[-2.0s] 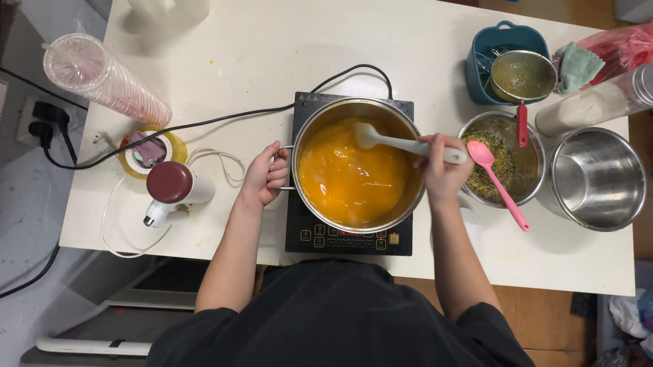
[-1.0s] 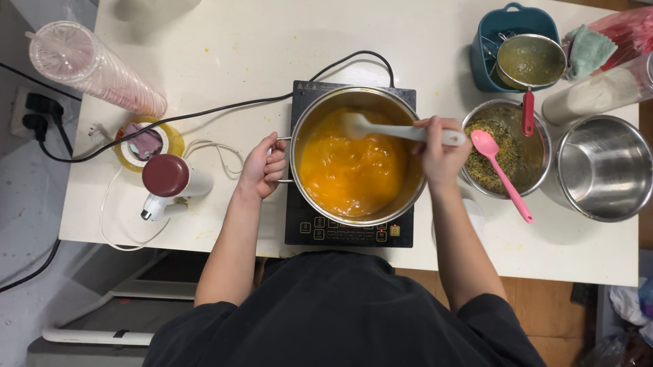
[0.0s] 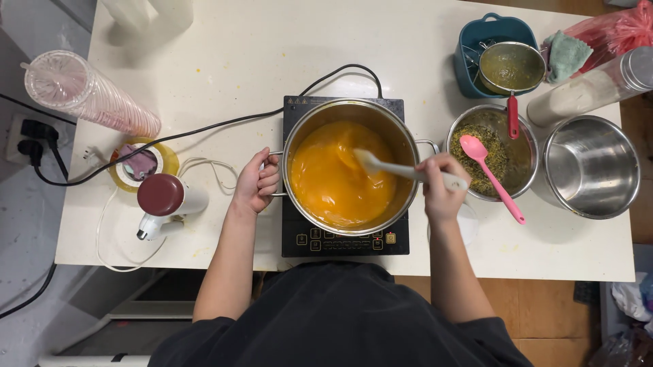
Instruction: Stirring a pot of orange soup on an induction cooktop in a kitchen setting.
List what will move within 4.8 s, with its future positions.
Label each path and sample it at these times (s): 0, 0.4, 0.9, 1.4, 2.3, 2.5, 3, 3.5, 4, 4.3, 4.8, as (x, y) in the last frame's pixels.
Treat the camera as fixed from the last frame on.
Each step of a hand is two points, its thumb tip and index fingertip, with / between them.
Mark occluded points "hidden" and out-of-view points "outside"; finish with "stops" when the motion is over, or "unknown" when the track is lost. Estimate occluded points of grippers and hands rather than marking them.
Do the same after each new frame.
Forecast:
light grey silicone spatula: (408, 172) (379, 153) (411, 183) (403, 153) (396, 155) (416, 158) (386, 181) (433, 193) (370, 180) (393, 208) (351, 213)
left hand: (265, 149)/(272, 161) (270, 148)/(276, 160) (268, 150)/(273, 162) (268, 151)/(274, 163) (275, 147)/(279, 154) (283, 148)/(283, 147) (289, 143)/(291, 144) (287, 142)/(289, 144) (282, 142)/(286, 142) (277, 139)/(281, 139) (275, 134)/(280, 135)
right hand: (429, 160)/(422, 168) (398, 152)/(393, 155) (427, 151)/(423, 163) (420, 146)/(412, 151) (424, 142)/(416, 148) (444, 153)/(436, 154) (416, 177)/(407, 177) (449, 183)/(440, 185) (379, 200)/(380, 194) (389, 229)/(391, 223) (353, 239)/(354, 233)

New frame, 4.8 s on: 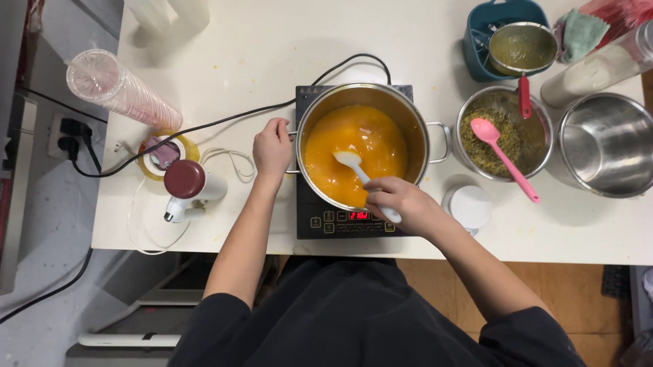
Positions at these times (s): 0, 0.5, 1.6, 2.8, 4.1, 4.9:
light grey silicone spatula: (366, 181) (411, 194) (407, 158) (398, 95) (435, 151) (417, 94)
left hand: (283, 120)/(288, 121) (290, 125)/(295, 125) (305, 119)/(309, 120) (310, 115)/(314, 116) (448, 169)/(431, 124) (406, 79)/(406, 104)
right hand: (372, 207)/(372, 200) (416, 216)/(417, 210) (425, 161)/(422, 162) (407, 53)/(405, 66) (433, 175)/(423, 149) (497, 97)/(499, 81)

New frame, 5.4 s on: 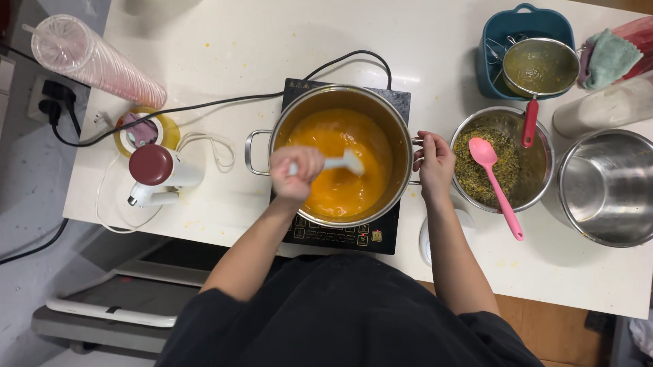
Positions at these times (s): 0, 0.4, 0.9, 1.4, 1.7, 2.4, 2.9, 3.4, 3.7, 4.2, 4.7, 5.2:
light grey silicone spatula: (324, 164) (281, 169) (290, 153) (310, 147) (279, 179) (282, 182) (318, 151) (319, 174) (300, 162) (327, 163) (286, 182) (293, 154)
left hand: (285, 155)/(294, 178) (250, 163)/(261, 186) (261, 150)/(270, 174) (295, 157)/(296, 171) (259, 181)/(262, 203) (250, 174)/(261, 198) (303, 158)/(304, 176) (296, 175)/(300, 194) (290, 174)/(288, 186) (311, 168)/(310, 183) (268, 180)/(271, 200) (286, 154)/(287, 171)
right hand: (428, 136)/(418, 134) (427, 136)/(419, 138) (418, 143)/(418, 141) (431, 140)/(418, 142) (430, 141)/(418, 142) (426, 143)/(416, 145) (425, 144)/(416, 145) (422, 145)/(415, 147) (422, 146)/(416, 146) (421, 147)/(417, 147) stops

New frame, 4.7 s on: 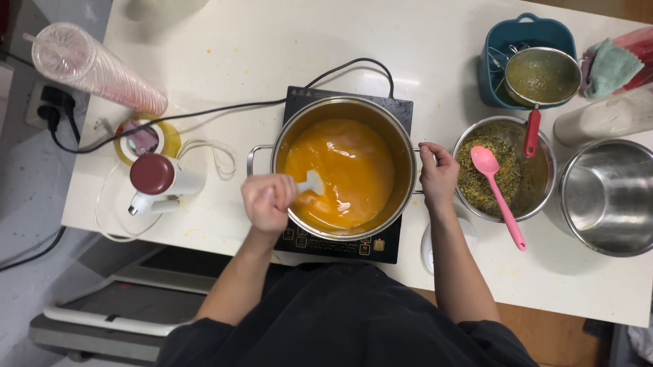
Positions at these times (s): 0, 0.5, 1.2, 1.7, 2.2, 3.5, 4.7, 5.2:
light grey silicone spatula: (292, 189) (298, 159) (343, 166) (284, 200) (358, 195) (357, 173) (391, 201) (331, 167)
left hand: (273, 187)/(276, 206) (292, 160)/(291, 176) (328, 163)/(327, 182) (271, 189)/(273, 212) (337, 195)/(357, 186) (221, 150)/(239, 149) stops
right hand: (423, 148)/(419, 147) (420, 150)/(416, 149) (420, 152)/(416, 150) (416, 154)/(419, 148) (342, 208)/(346, 199) (368, 175)/(360, 169) (390, 197)/(385, 193) (332, 169)/(326, 167)

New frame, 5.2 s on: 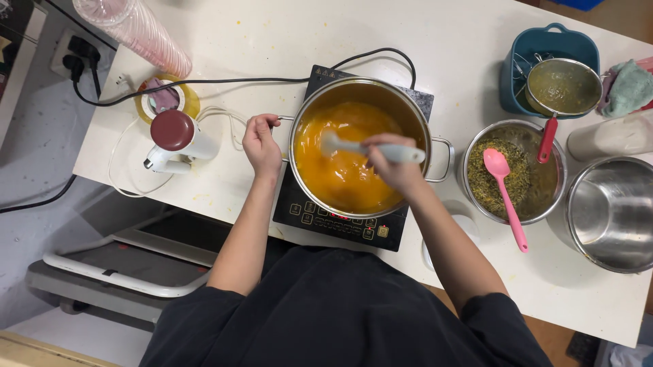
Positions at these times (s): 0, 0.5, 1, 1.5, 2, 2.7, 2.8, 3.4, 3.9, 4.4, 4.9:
light grey silicone spatula: (369, 149) (430, 165) (393, 176) (387, 166) (432, 165) (409, 189) (422, 183) (413, 171) (421, 164) (407, 161) (389, 174)
right hand: (371, 150)/(365, 148) (428, 163)/(424, 158) (399, 173)/(392, 170) (393, 166)/(386, 163) (434, 160)/(426, 159) (409, 186)/(403, 183) (420, 181)/(415, 179) (415, 167)/(408, 165) (420, 160)/(413, 160) (405, 161)/(401, 159) (393, 172)/(390, 170)

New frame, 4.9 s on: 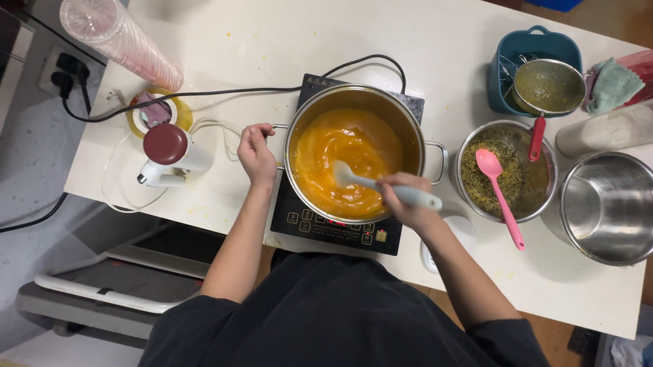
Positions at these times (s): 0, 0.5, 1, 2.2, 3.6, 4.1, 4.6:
light grey silicone spatula: (383, 187) (408, 192) (410, 191) (408, 153) (412, 179) (380, 139) (424, 179)
left hand: (253, 128)/(269, 130) (257, 126)/(273, 128) (257, 121)/(273, 124) (260, 118)/(275, 122) stops
right hand: (387, 185)/(384, 182) (408, 188)/(404, 185) (408, 186)/(404, 184) (408, 151)/(404, 150) (408, 174)/(401, 176) (386, 138)/(379, 135) (420, 178)/(415, 176)

